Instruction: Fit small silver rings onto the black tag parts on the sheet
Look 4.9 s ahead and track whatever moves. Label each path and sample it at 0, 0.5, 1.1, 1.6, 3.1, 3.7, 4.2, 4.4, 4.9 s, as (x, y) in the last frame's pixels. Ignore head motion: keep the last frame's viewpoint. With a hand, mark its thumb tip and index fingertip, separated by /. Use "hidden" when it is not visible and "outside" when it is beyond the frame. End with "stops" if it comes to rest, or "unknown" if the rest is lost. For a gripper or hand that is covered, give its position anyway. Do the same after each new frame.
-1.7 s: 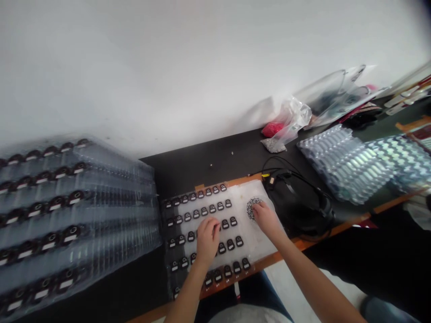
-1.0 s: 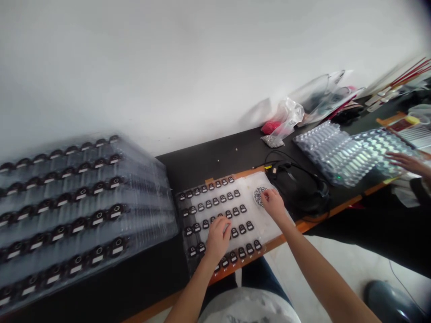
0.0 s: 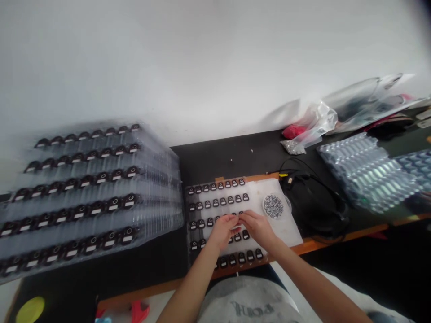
small silver ring: (239, 216) (241, 215) (237, 204) (235, 203) (237, 204) (235, 195) hidden hidden hidden
left hand: (240, 218)/(239, 220) (243, 216)/(244, 218) (239, 204)/(241, 204) (237, 203)/(235, 205) (239, 205)/(237, 206) (235, 194)/(235, 197) (228, 183)/(229, 184) stops
right hand: (241, 220)/(236, 219) (244, 217)/(239, 218) (240, 205)/(237, 206) (239, 203)/(235, 204) (241, 206)/(240, 207) (244, 204)/(241, 201) (250, 215)/(246, 214) (251, 216)/(247, 215) (249, 219)/(245, 219)

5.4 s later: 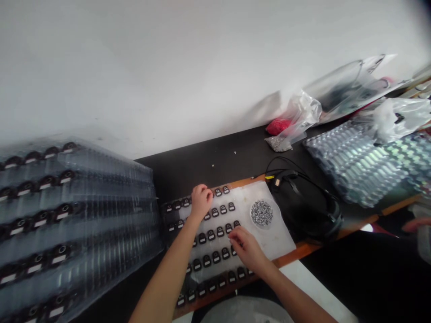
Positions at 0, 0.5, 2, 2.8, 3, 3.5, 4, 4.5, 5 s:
small silver ring: hidden hidden hidden hidden hidden hidden (249, 224) (231, 236) (221, 238)
left hand: (209, 194)/(211, 195) (209, 193)/(211, 195) (209, 193)/(210, 192) (209, 203)/(209, 198) (211, 203)/(210, 197) (214, 203)/(213, 196) (231, 221)/(233, 222) (233, 237)/(231, 239) (223, 238)/(224, 240)
right hand: (233, 240)/(229, 240) (234, 242)/(229, 242) (237, 242)/(233, 243) (262, 215)/(258, 215) (261, 215)/(259, 217) (259, 214)/(257, 216) (252, 225)/(251, 226) (236, 238)/(231, 241) (227, 239)/(224, 242)

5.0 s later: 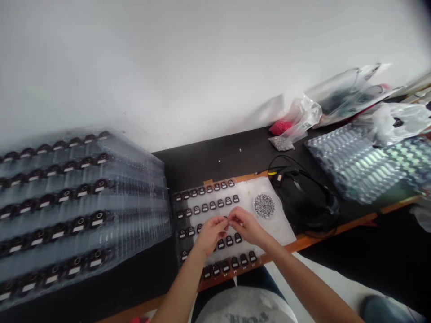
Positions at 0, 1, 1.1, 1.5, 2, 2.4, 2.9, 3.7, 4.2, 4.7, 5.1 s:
left hand: (229, 221)/(229, 223) (226, 222)/(225, 222) (226, 221)/(225, 221) (228, 223)/(228, 225) (223, 214)/(224, 214) (209, 189)/(211, 191) (210, 187)/(211, 190) (209, 187)/(212, 187) (208, 191)/(212, 189) (214, 215)/(218, 211) (228, 227)/(230, 227)
right hand: (232, 222)/(230, 224) (229, 222)/(226, 226) (230, 222)/(227, 225) (231, 223)/(228, 226) (230, 218)/(227, 220) (236, 224)/(234, 225) (239, 225)/(237, 227) (240, 228)/(238, 229) (249, 221)/(246, 221) (261, 204)/(259, 207) (244, 216)/(242, 217)

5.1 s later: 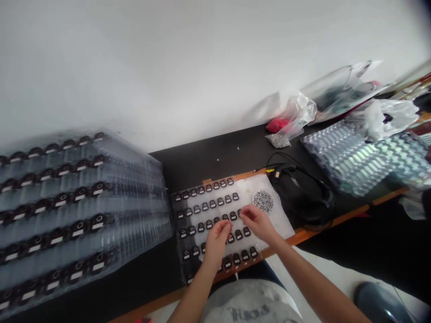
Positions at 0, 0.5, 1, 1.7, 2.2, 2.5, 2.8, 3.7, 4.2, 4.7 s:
small silver ring: (240, 213) (221, 221) (218, 220) (216, 216) (219, 217) (219, 217) (220, 219) (219, 214) (215, 210) hidden
left hand: (230, 225)/(231, 224) (222, 223)/(221, 223) (219, 221)/(220, 222) (217, 216)/(217, 217) (219, 218)/(219, 219) (220, 219)/(220, 220) (221, 219)/(221, 220) (220, 214)/(220, 215) (216, 210)/(215, 211) (201, 191)/(203, 191)
right hand: (244, 213)/(243, 214) (226, 225)/(219, 225) (222, 222)/(216, 224) (221, 217)/(216, 219) (224, 219)/(220, 222) (224, 220)/(221, 222) (225, 220)/(222, 223) (225, 216)/(218, 217) (221, 215)/(215, 213) (231, 220)/(226, 219)

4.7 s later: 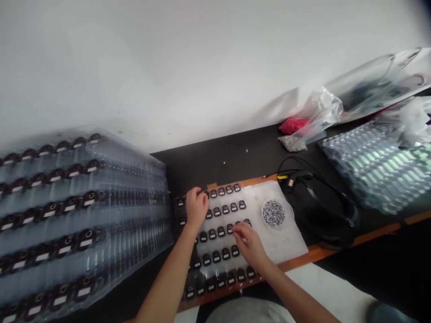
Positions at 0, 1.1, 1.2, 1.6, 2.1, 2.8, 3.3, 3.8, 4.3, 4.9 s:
small silver ring: hidden hidden hidden hidden hidden (236, 241) (230, 245) (230, 245) (226, 240) hidden
left hand: (205, 197)/(208, 197) (207, 196)/(209, 197) (205, 197)/(209, 197) (206, 209)/(211, 205) (222, 244)/(228, 240) (234, 241)/(236, 241) (230, 246)/(231, 243) (232, 246)/(232, 243) (227, 240)/(227, 238) (198, 205)/(201, 205)
right hand: (237, 234)/(232, 232) (242, 236)/(237, 236) (242, 237)/(236, 236) (273, 217)/(269, 214) (272, 213)/(270, 214) (238, 243)/(238, 243) (231, 249)/(233, 246) (234, 246)/(232, 250) (230, 241)/(228, 243) (234, 237)/(231, 238)

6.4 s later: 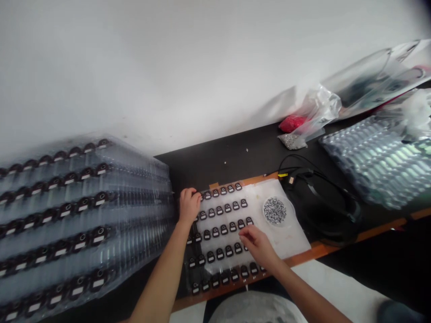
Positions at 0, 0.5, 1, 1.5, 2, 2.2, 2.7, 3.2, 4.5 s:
small silver ring: hidden hidden hidden (239, 231) (231, 235) (229, 236) (222, 230) hidden hidden
left hand: (199, 196)/(201, 196) (203, 208)/(205, 205) (229, 241)/(235, 238) (239, 234)/(240, 232) (233, 237)/(234, 236) (232, 238)/(232, 238) (222, 228)/(222, 229) (190, 199)/(193, 200) (190, 202)/(193, 200)
right hand: (243, 237)/(240, 238) (274, 215)/(271, 213) (275, 213)/(272, 212) (244, 233)/(240, 232) (237, 240)/(228, 241) (236, 241)/(226, 241) (236, 235)/(228, 235) (247, 244)/(242, 244) (246, 245)/(242, 246)

